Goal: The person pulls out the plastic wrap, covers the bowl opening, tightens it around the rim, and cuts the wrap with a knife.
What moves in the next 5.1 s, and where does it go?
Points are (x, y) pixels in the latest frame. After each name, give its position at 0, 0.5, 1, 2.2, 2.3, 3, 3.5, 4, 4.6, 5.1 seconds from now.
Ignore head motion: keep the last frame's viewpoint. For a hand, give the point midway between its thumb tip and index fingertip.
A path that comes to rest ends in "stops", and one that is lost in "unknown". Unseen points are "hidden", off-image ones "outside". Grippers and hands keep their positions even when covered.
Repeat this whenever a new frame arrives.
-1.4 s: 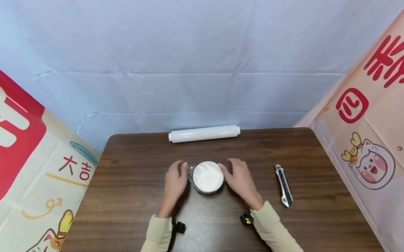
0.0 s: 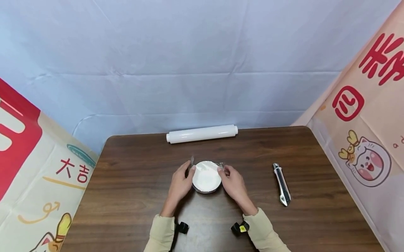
left hand: (198, 163) (205, 160) (205, 161) (206, 163) (206, 163) (193, 172) (201, 168) (197, 170) (200, 171) (198, 174)
right hand: (226, 167) (220, 164) (216, 163) (216, 163) (217, 163) (222, 165) (220, 165) (224, 169) stops

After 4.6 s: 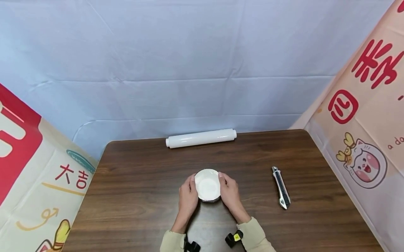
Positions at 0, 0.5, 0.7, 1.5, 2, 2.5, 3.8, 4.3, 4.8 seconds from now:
white bowl with clear plastic wrap: (208, 185) (207, 185) (207, 187) (208, 186) (211, 188) (210, 189) (212, 188) (213, 192) (213, 191)
left hand: (200, 175) (198, 178) (197, 177) (202, 175) (201, 181) (206, 174) (206, 176) (208, 176) (209, 176)
right hand: (223, 174) (222, 171) (226, 175) (224, 176) (232, 171) (225, 175) (223, 172) (227, 177) (225, 177)

